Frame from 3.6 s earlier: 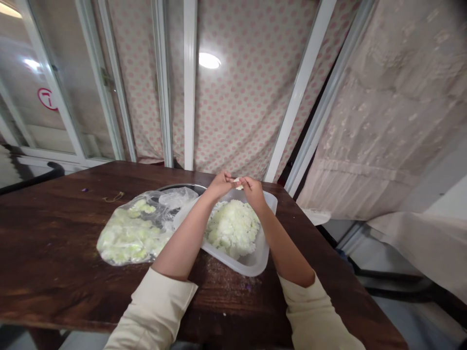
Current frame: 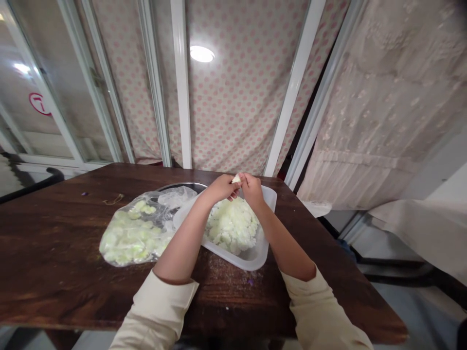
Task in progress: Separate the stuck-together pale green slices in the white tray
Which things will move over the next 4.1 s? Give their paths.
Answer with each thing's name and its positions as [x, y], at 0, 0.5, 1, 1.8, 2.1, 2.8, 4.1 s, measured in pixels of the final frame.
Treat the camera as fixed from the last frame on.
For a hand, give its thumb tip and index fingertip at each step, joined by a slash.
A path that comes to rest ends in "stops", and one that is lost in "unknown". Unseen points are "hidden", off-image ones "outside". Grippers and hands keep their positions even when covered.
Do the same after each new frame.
left hand: [244, 185]/[240, 191] [240, 189]/[237, 193] [238, 188]/[236, 190] [236, 179]/[236, 184] [236, 182]/[235, 186] [234, 178]/[234, 185] [231, 182]/[229, 187]

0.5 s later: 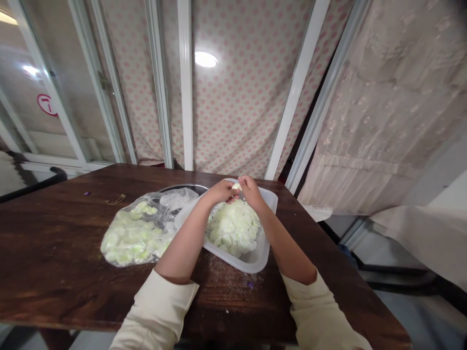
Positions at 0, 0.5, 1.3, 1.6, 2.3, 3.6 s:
left hand: [242, 191]/[238, 196] [240, 190]/[238, 192] [238, 182]/[238, 186] [238, 184]/[237, 188] [236, 180]/[236, 187] [232, 184]/[231, 189]

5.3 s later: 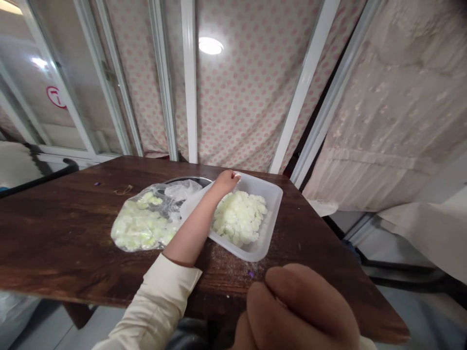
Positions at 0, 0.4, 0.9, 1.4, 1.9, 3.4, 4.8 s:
left hand: [239, 175]/[235, 182] [243, 173]/[241, 178] [245, 170]/[245, 175] [243, 168]/[244, 177] [240, 167]/[240, 175] [242, 169]/[242, 177] [244, 174]/[239, 181]

